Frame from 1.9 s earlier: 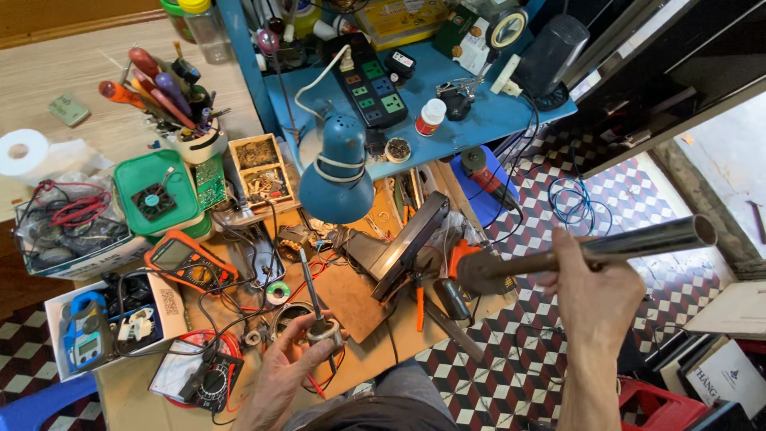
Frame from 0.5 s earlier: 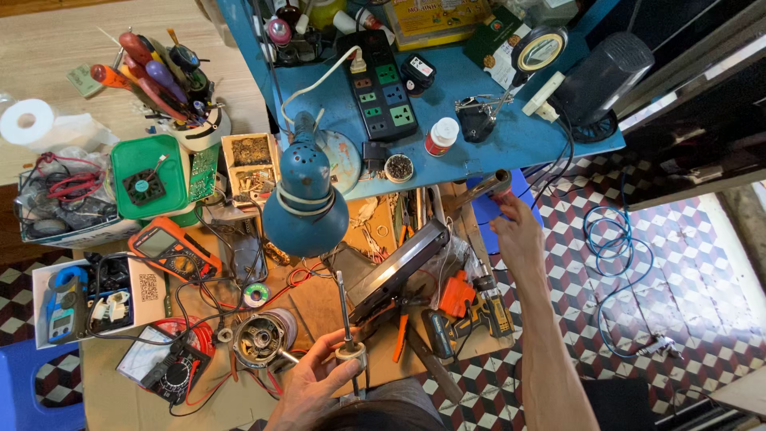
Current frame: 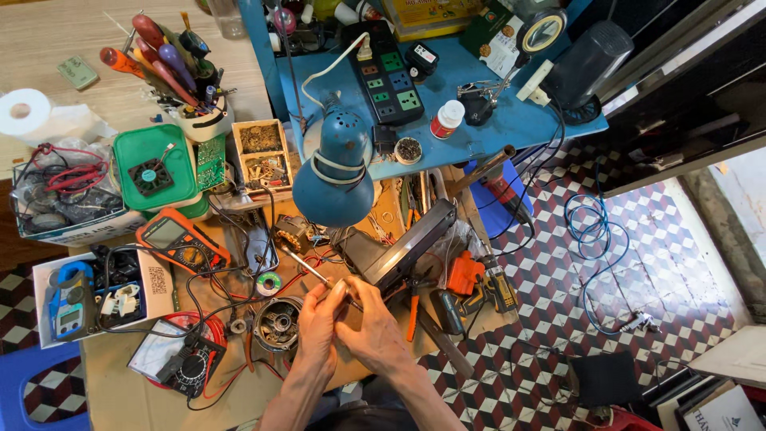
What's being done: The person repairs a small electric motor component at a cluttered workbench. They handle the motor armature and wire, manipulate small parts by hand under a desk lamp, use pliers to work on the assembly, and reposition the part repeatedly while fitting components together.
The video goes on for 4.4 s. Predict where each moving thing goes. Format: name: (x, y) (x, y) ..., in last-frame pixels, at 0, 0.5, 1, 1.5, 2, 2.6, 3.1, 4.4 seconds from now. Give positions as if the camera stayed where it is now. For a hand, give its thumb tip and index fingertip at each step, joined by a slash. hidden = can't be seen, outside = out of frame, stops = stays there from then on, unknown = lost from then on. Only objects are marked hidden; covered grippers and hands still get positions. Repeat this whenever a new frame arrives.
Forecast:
motor rotor with steel shaft: (341, 293) (352, 265) (360, 259) (365, 257) (364, 257) (363, 259) (368, 260) (375, 263)
left hand: (339, 282)/(333, 274) (338, 255)/(341, 252) (328, 240)/(340, 240) (335, 242)/(347, 241) (348, 253)/(348, 237) (333, 242)/(346, 239) (333, 249)/(338, 243) (339, 257)/(348, 251)
right hand: (338, 321)/(353, 275) (344, 275)/(355, 258) (354, 274)/(364, 244) (361, 271)/(373, 241) (358, 271)/(376, 241) (356, 276)/(371, 246) (362, 275)/(372, 243) (378, 283)/(379, 247)

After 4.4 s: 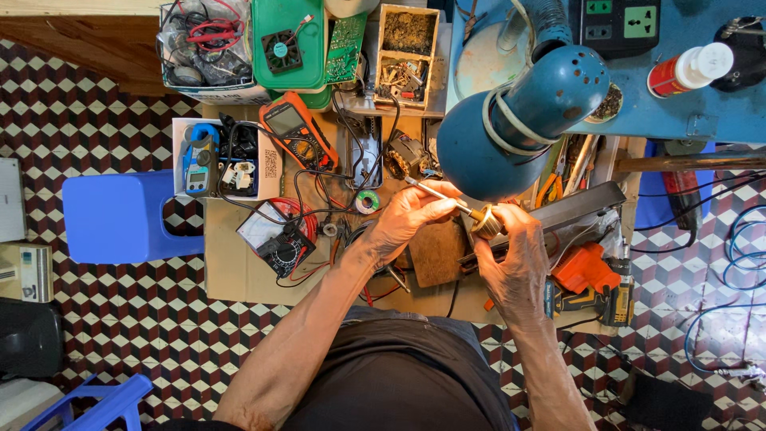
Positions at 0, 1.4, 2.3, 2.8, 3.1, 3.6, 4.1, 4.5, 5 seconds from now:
motor rotor with steel shaft: (485, 221) (480, 220) (482, 223) (480, 228) (481, 228) (470, 223) (462, 224) stops
left hand: (448, 202)/(460, 198) (445, 189)/(454, 184) (450, 202)/(450, 184) (438, 225)/(439, 210) (444, 227)/(448, 215) (438, 229)/(438, 218) (426, 226)/(419, 218) (424, 227)/(420, 219) (432, 229)/(428, 220)
right hand: (478, 242)/(498, 208) (480, 230)/(486, 210) (504, 222)/(486, 214) (480, 241)/(485, 212) (481, 245)/(490, 211) (469, 243)/(484, 209) (485, 230)/(482, 214) (484, 231)/(481, 218) (482, 234)/(480, 221)

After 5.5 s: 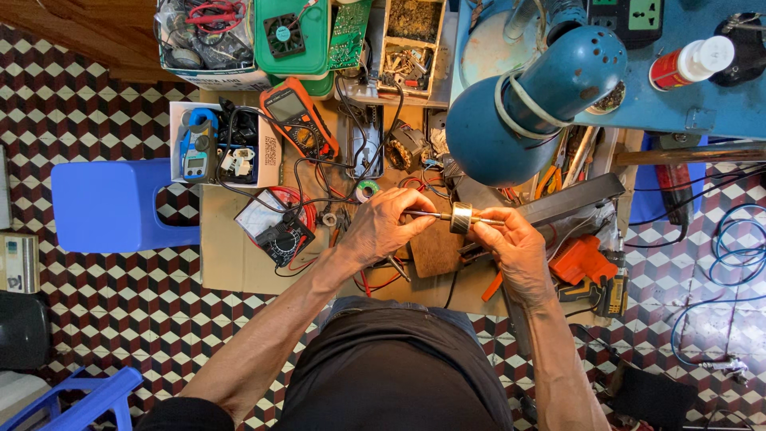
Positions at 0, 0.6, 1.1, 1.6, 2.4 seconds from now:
motor rotor with steel shaft: (461, 218) (455, 219) (450, 217) (448, 219) (433, 217)
right hand: (482, 227)/(480, 213) (477, 227)/(473, 216) (482, 219)/(470, 215) (500, 217)/(483, 207) (505, 356)/(497, 344)

